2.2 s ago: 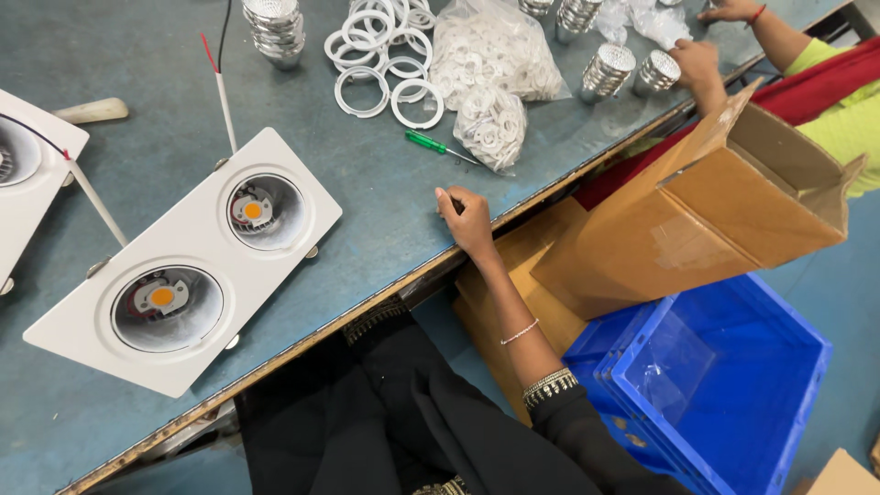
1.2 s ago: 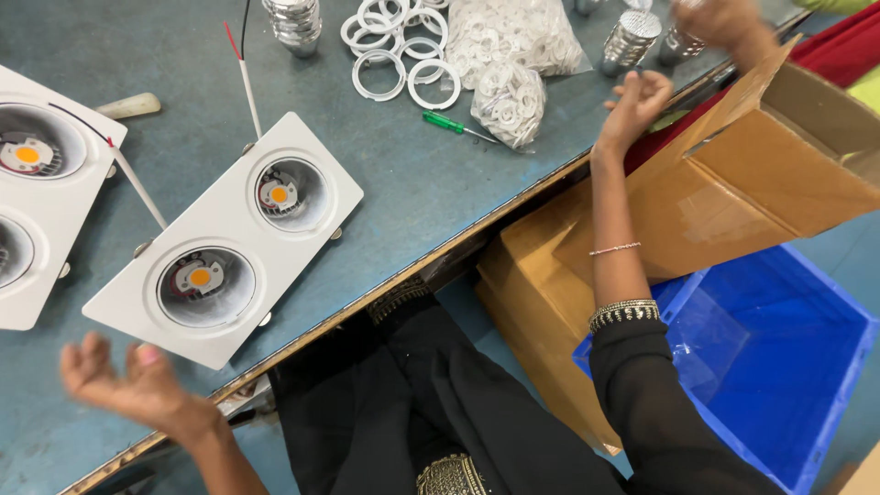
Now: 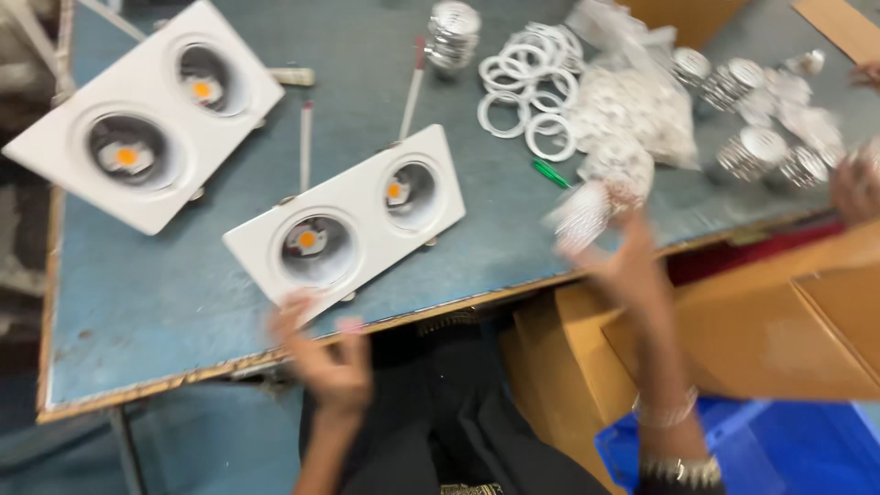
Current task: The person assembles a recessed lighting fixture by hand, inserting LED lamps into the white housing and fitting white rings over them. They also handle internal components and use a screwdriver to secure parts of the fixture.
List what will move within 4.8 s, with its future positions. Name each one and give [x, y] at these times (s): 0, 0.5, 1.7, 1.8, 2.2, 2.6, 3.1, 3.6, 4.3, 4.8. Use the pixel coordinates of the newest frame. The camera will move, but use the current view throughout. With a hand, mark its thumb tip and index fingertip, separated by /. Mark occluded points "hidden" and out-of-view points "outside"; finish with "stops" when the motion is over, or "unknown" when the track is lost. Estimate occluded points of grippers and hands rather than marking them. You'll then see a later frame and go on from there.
white twin-lamp recessed light fixture: [351, 220] [351, 220] [351, 220] [351, 220] [322, 216] [335, 214] stops
silver reflector cup: [579, 216] [398, 294] [409, 321] [437, 290] [491, 202] [493, 203] [493, 203] [493, 203] [404, 186] [401, 185]
left hand: [357, 317]/[317, 289] [416, 337]/[386, 267] [415, 331]/[410, 288] [412, 323]/[378, 271] [254, 231]/[200, 198] [256, 226]/[256, 216] [258, 229]/[257, 219] stops
right hand: [567, 250]/[597, 196] [428, 313]/[413, 248] [423, 335]/[420, 287] [451, 298]/[445, 266] [498, 202]/[492, 203] [439, 214]/[452, 185] [348, 220]/[375, 183] [436, 200]/[458, 173] [393, 217]/[405, 152] [374, 209]/[419, 159]

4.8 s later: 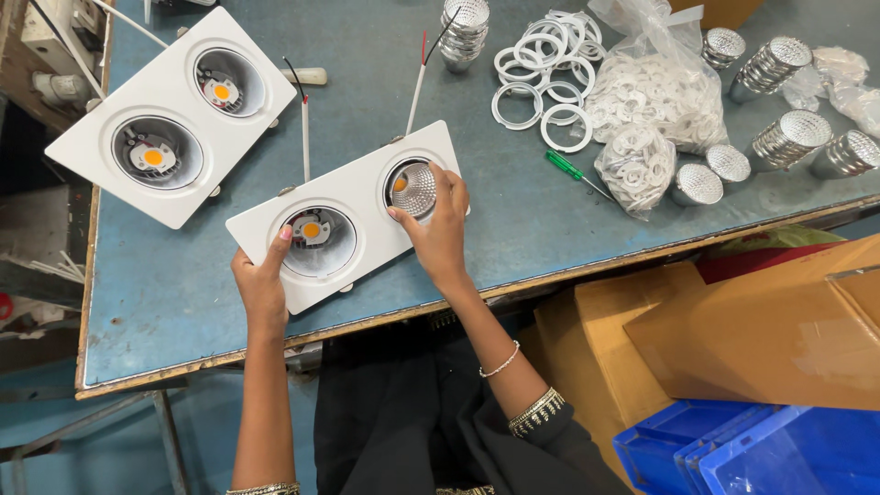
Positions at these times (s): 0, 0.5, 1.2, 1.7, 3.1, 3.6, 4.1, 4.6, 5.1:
left hand: [286, 230]/[283, 220] [286, 232]/[283, 222] [285, 233]/[284, 223] [286, 232]/[285, 223] [291, 232]/[292, 226] [289, 233]/[290, 227] [299, 246]/[291, 235] [299, 254]/[290, 240] [300, 254]/[294, 241]
right hand: [389, 213]/[432, 164] [390, 212]/[427, 173] [394, 213]/[422, 173] [393, 215]/[429, 166] [401, 214]/[429, 166] [434, 199]/[449, 173] [403, 220]/[416, 175] stops

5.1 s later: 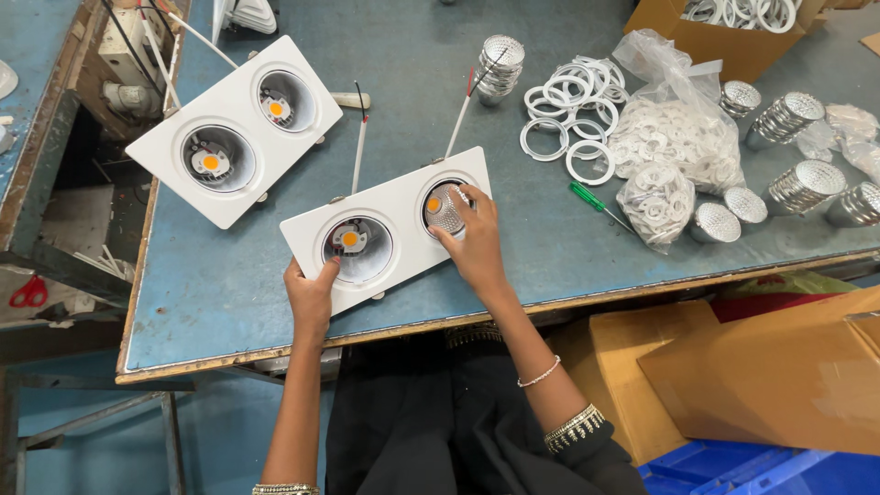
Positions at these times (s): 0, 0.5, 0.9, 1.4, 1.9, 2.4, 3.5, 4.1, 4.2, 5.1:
white twin-lamp recessed light fixture: [393, 231] [392, 230] [391, 234] [387, 226] [374, 241] [423, 231] [425, 212] [429, 211] stops
silver reflector cup: [445, 208] [445, 208] [447, 225] [422, 253] stops
left hand: [336, 260]/[331, 247] [335, 262]/[330, 247] [327, 265]/[322, 251] [309, 243]/[314, 238] [368, 306]/[386, 286] [394, 266]/[417, 266] [383, 212]/[401, 228] [397, 216]/[408, 223] [397, 216]/[407, 224] [402, 219]/[408, 230]
right hand: [431, 233]/[450, 190] [431, 230]/[457, 185] [441, 230]/[454, 190] [460, 177]/[468, 169] [475, 220]/[466, 228] [489, 292]/[474, 283] [428, 296]/[424, 277] [433, 280]/[425, 235] [431, 286]/[418, 233] [438, 288]/[417, 230]

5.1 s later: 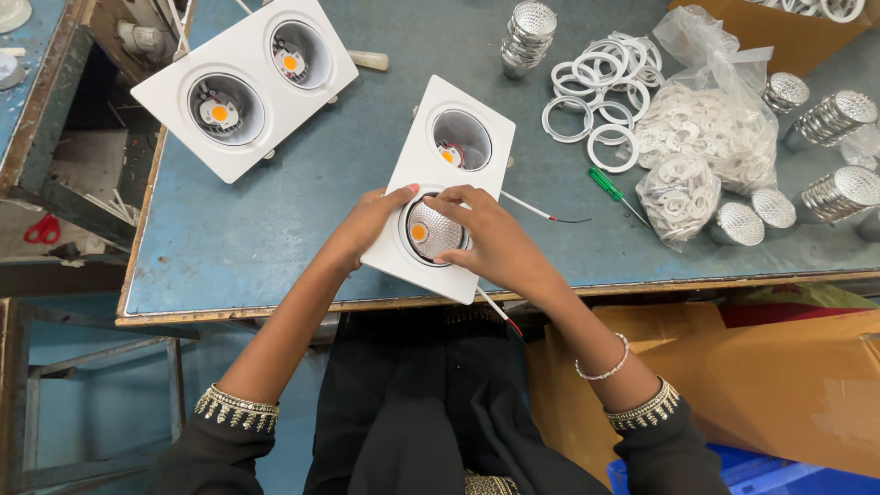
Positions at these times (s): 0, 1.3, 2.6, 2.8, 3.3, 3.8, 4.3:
white plastic ring: [612, 147] [612, 140] [567, 140] [560, 159] [463, 219] [455, 228] [444, 228]
right hand: [442, 265]/[426, 201] [613, 171]/[595, 115] [558, 184]/[561, 92] [580, 187]/[557, 106] [457, 263]/[456, 174] [441, 271]/[446, 186] [432, 270]/[448, 187]

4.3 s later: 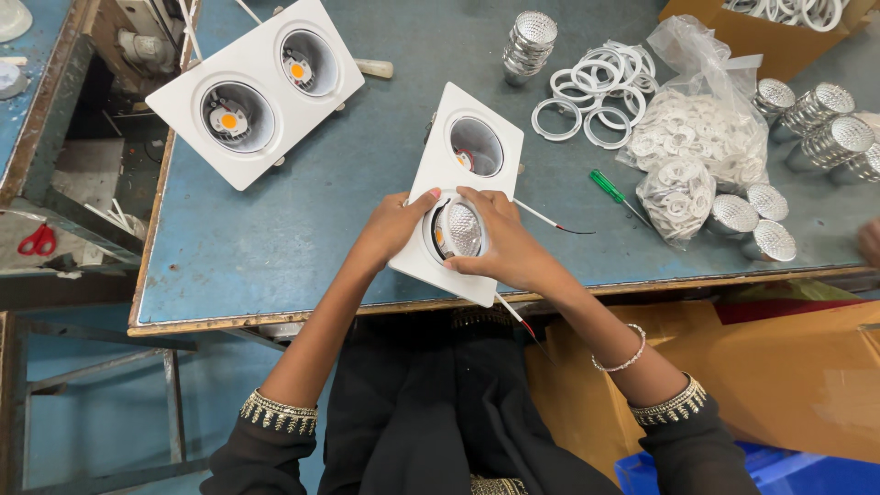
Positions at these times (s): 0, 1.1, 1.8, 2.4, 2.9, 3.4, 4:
white twin-lamp recessed light fixture: [463, 188] [472, 190] [491, 202] [490, 200] stops
white plastic ring: [461, 228] [469, 234] [491, 248] [489, 247] [483, 243] stops
left hand: [435, 194]/[435, 209] [443, 201]/[454, 207] [471, 212]/[466, 215] [476, 201]/[465, 207] [434, 190]/[465, 209] [440, 193]/[462, 208] [443, 195]/[469, 201]
right hand: [448, 270]/[461, 190] [456, 271]/[464, 195] [470, 283]/[486, 207] [473, 278]/[486, 205] [472, 274]/[481, 205] [465, 270]/[482, 203] [471, 249]/[484, 204]

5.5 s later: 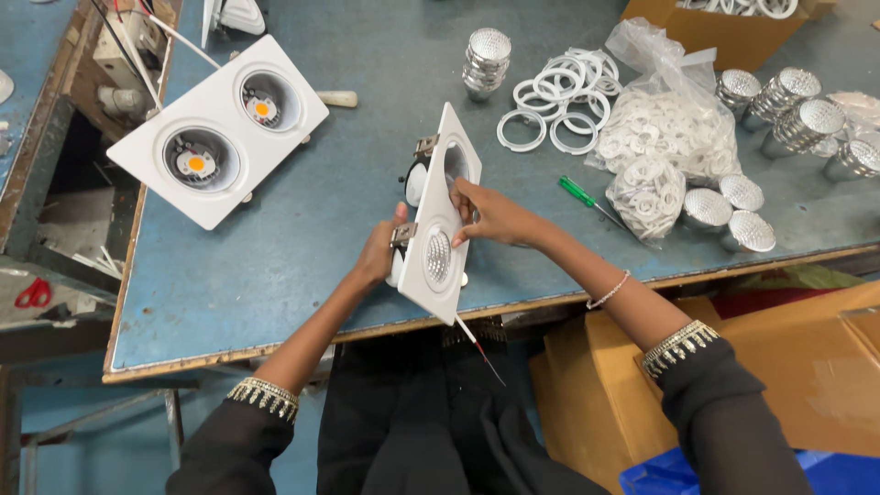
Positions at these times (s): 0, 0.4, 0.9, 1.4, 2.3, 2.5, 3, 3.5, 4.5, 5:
white twin-lamp recessed light fixture: [444, 210] [441, 205] [446, 204] [381, 245] [378, 225] [382, 227] [367, 231] [380, 214] [373, 220] [369, 224]
white plastic ring: [439, 256] [441, 249] [340, 249] stops
silver reflector cup: [749, 231] [749, 231] [749, 231] [749, 231] [749, 231] [749, 231] [747, 211] [783, 230] [535, 213] [526, 224]
left hand: [399, 207]/[421, 244] [407, 208]/[421, 242] [433, 196]/[436, 198] [376, 221]/[375, 195] [442, 169]/[428, 187] [447, 171]/[430, 186] [429, 170]/[410, 190] [447, 160]/[426, 179] [437, 166]/[424, 179] [434, 166]/[424, 180]
right hand: [455, 248]/[459, 210] [453, 239]/[454, 192] [453, 253]/[461, 225] [462, 236]/[477, 213] [474, 172]/[471, 200] [483, 155]/[478, 180] [735, 201]/[777, 175] [757, 226]/[797, 213] [510, 226]/[548, 189] [391, 257]/[411, 198]

